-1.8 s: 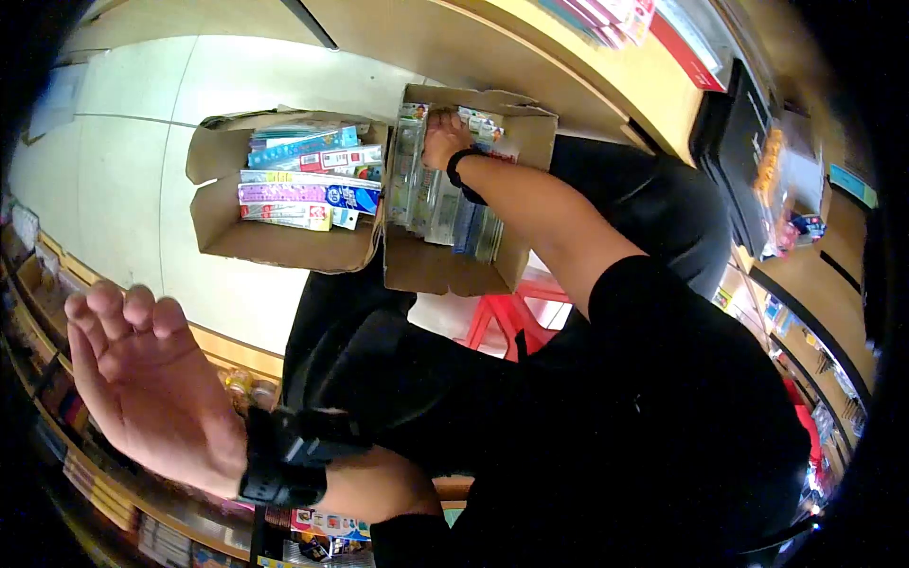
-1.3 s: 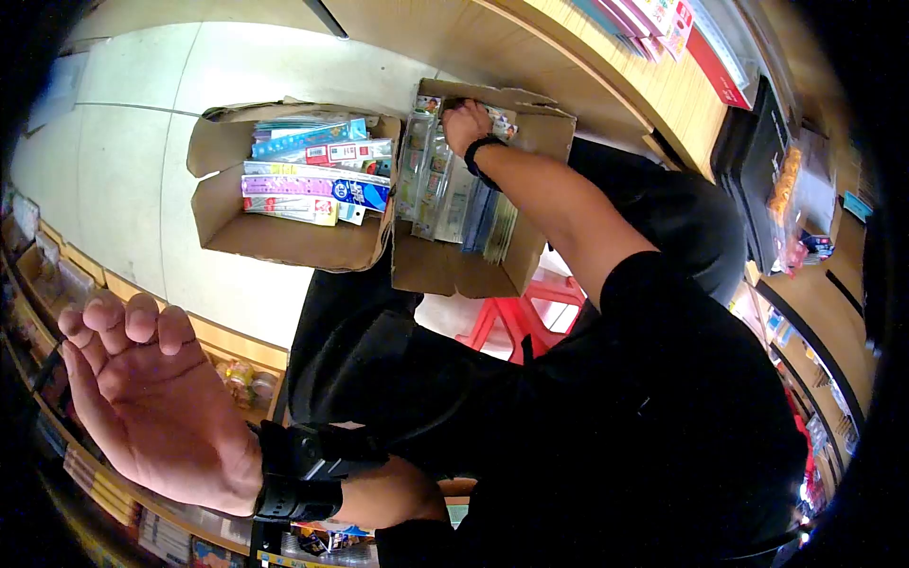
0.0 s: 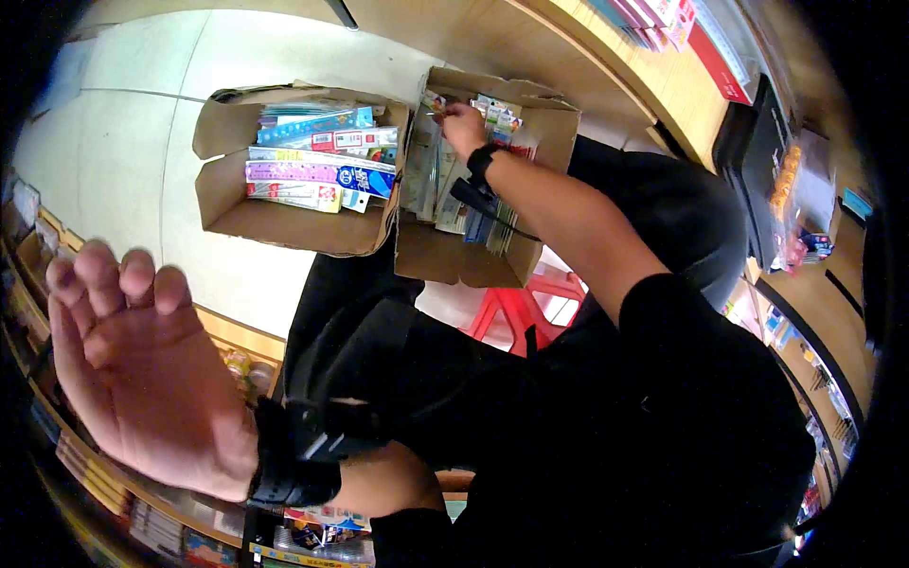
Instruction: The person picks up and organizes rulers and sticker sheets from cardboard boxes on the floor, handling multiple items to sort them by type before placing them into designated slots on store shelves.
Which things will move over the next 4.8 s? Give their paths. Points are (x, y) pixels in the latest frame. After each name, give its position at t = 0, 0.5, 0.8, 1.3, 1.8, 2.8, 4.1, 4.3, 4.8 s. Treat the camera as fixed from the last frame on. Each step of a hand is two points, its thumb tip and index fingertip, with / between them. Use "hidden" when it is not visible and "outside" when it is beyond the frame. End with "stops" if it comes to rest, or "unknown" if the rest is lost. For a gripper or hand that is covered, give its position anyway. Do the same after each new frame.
bunch of green cartoon ruler packs: (430, 153) (470, 196) (513, 305) (273, 278) (247, 307) (246, 310) (223, 322) (219, 325) (226, 328)
bunch of clear and blue ruler packs with red labels: (483, 217) (483, 217) (483, 217) (483, 217) (485, 179) (485, 182) (463, 184) (447, 177) (446, 174)
left hand: (64, 325)/(72, 270) (227, 304)/(179, 165) (583, 340)/(574, 256) (205, 300)/(247, 201) (148, 305)/(155, 237) (142, 303)/(147, 238) unknown
right hand: (434, 113)/(440, 112) (489, 137)/(488, 128) (604, 207)/(554, 172) (489, 158)/(487, 157) (477, 193)/(478, 175) (481, 200)/(485, 196) (455, 201)/(456, 200) (447, 188)/(436, 172) (486, 181)/(504, 175)

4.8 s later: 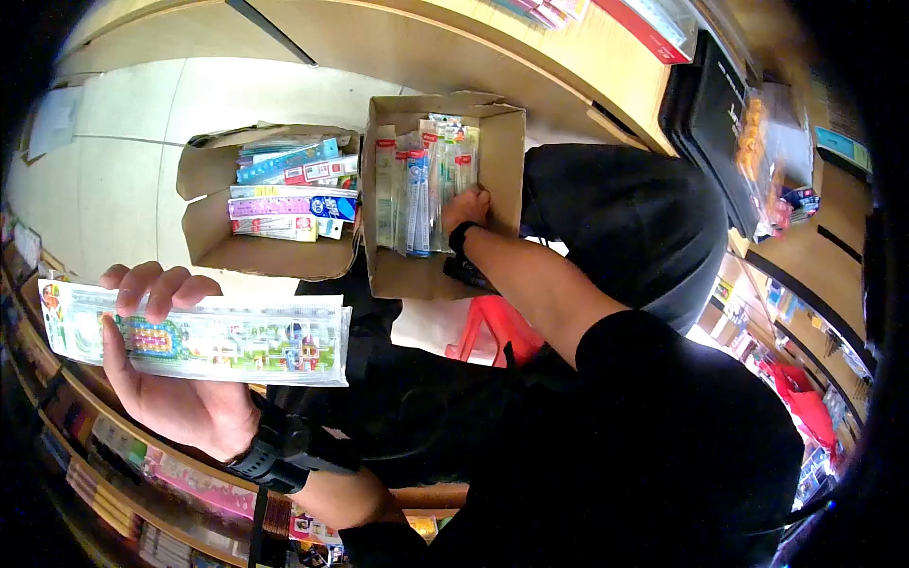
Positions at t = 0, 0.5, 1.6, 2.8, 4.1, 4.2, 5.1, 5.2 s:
bunch of green cartoon ruler packs: (195, 335) (191, 335) (198, 330) (181, 303) (247, 335) (275, 303) (171, 165) (173, 160)
left hand: (109, 324)/(107, 278) (107, 324)/(104, 279) (113, 320)/(113, 272) (164, 276)/(165, 229) (500, 548)/(222, 437) (539, 493)/(252, 316) (177, 330)/(118, 164) (246, 356)/(158, 160)
right hand: (453, 195)/(470, 187) (449, 188)/(473, 190) (393, 187)/(409, 165) (451, 174)/(460, 164) (640, 145)/(496, 166) (641, 137)/(471, 175) (506, 58)/(397, 104) (545, 48)/(438, 86)

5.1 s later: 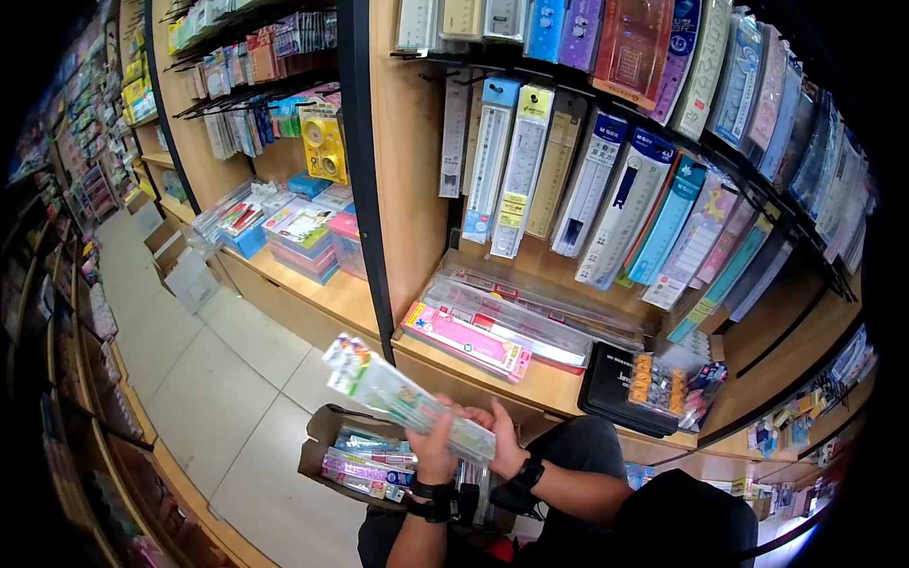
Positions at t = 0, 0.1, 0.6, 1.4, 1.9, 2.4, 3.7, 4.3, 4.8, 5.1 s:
bunch of green cartoon ruler packs: (409, 402) (415, 400) (431, 395) (445, 364) (430, 337) (410, 341) (385, 376) (405, 394) (374, 389) (371, 389)
green cartoon ruler pack: hidden hidden hidden hidden hidden hidden (452, 338) (470, 327) (440, 318) (429, 318)
left hand: (442, 411)/(429, 393) (456, 410)/(446, 396) (464, 424)/(467, 406) (469, 411)/(443, 378) (460, 378)/(434, 372) (447, 388)/(428, 378) (436, 399)/(415, 395) (451, 406)/(432, 401) (433, 401)/(409, 399) (429, 399)/(407, 398)
right hand: (491, 395)/(461, 408) (502, 390)/(472, 403) (484, 366)/(468, 363) (428, 361)/(416, 342) (413, 349)/(408, 314) (412, 349)/(402, 332) (432, 328)/(433, 320) (455, 315)/(449, 305) (447, 280)/(436, 275) (434, 287)/(422, 278)

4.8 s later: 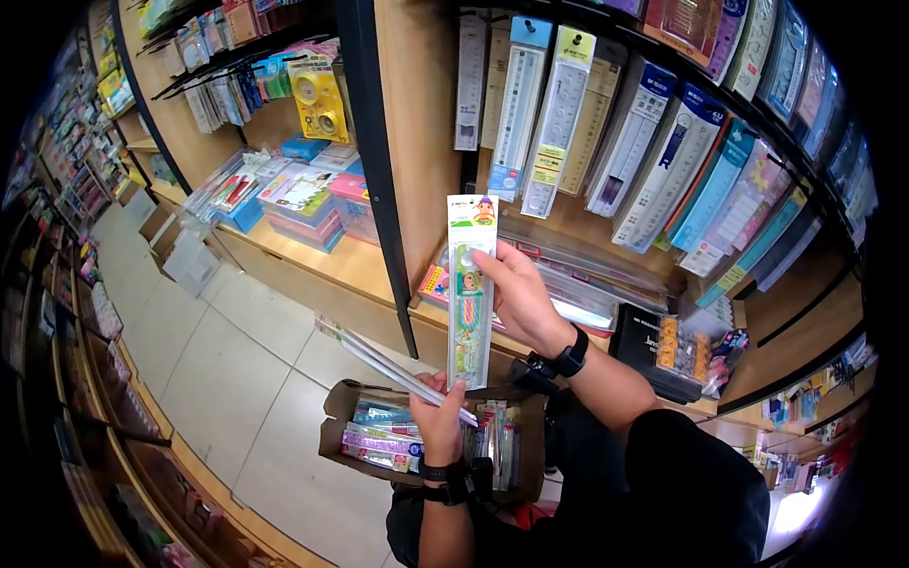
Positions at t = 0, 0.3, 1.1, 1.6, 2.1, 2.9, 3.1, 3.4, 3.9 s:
green cartoon ruler pack: (470, 293) (458, 294) (449, 192) (412, 129) (412, 127) (415, 124) (414, 122) (416, 122) (418, 110)
left hand: (462, 381)/(435, 380) (458, 380)/(433, 379) (444, 376)/(425, 377) (445, 377)/(424, 377) stops
right hand: (477, 249)/(463, 243) (463, 259)/(447, 248) (449, 166)/(442, 154) (420, 59)/(406, 51) (424, 55)/(411, 49) (423, 53)/(411, 50) (422, 53)/(411, 50) (424, 52)/(434, 37) (436, 45)/(449, 6)

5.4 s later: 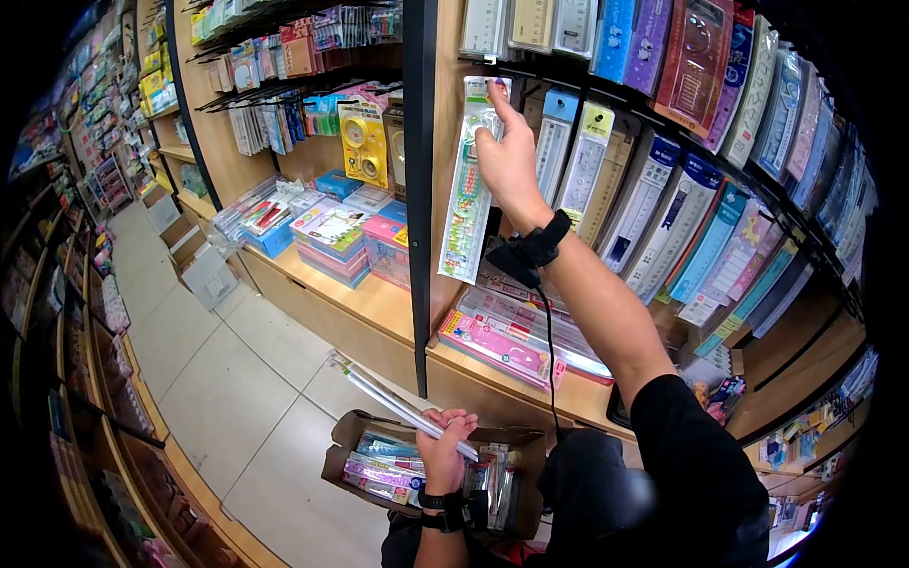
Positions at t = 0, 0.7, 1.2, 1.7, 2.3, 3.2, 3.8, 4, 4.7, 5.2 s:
bunch of green cartoon ruler packs: hidden (406, 407) (405, 407) (403, 407) (401, 408) (402, 408) (399, 408) (401, 407) (410, 413) (419, 376)
green cartoon ruler pack: (472, 180) (467, 174) (462, 174) (468, 175) (466, 176) (485, 166) (486, 154) (490, 148) (498, 134) (492, 156)
right hand: (485, 126)/(493, 80) (484, 119)/(488, 70) (487, 118)/(487, 77) (487, 122)/(488, 73) (489, 119)/(492, 69) (495, 122)/(511, 84) (488, 120)/(493, 130) (493, 115)/(501, 129) (481, 142)/(515, 153) (406, 395)/(394, 359)

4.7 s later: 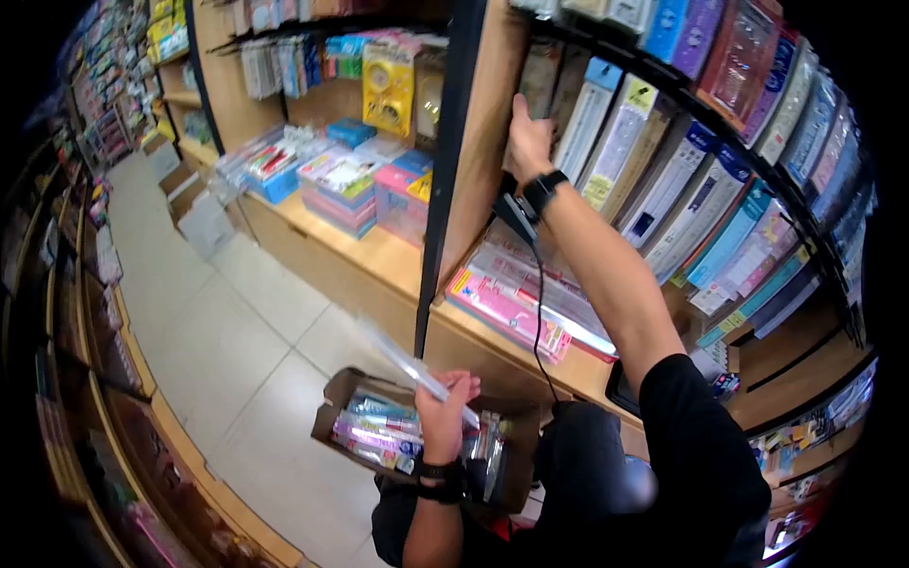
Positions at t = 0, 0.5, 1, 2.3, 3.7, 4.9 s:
bunch of green cartoon ruler packs: (416, 372) (430, 333) (439, 328) (454, 326) (474, 290) (486, 120)
green cartoon ruler pack: (533, 92) (525, 113) (525, 113) (525, 113) (525, 113) hidden
left hand: (465, 377)/(447, 373) (480, 377)/(458, 366) (481, 375)/(441, 357) (468, 373)/(441, 367) (485, 369)/(445, 354) (506, 372)/(492, 360)
right hand: (514, 98)/(545, 115) (418, 353)/(406, 313) (418, 339)/(417, 329) (460, 261)/(454, 264) (490, 201)/(483, 209) (538, 35)/(525, 46)

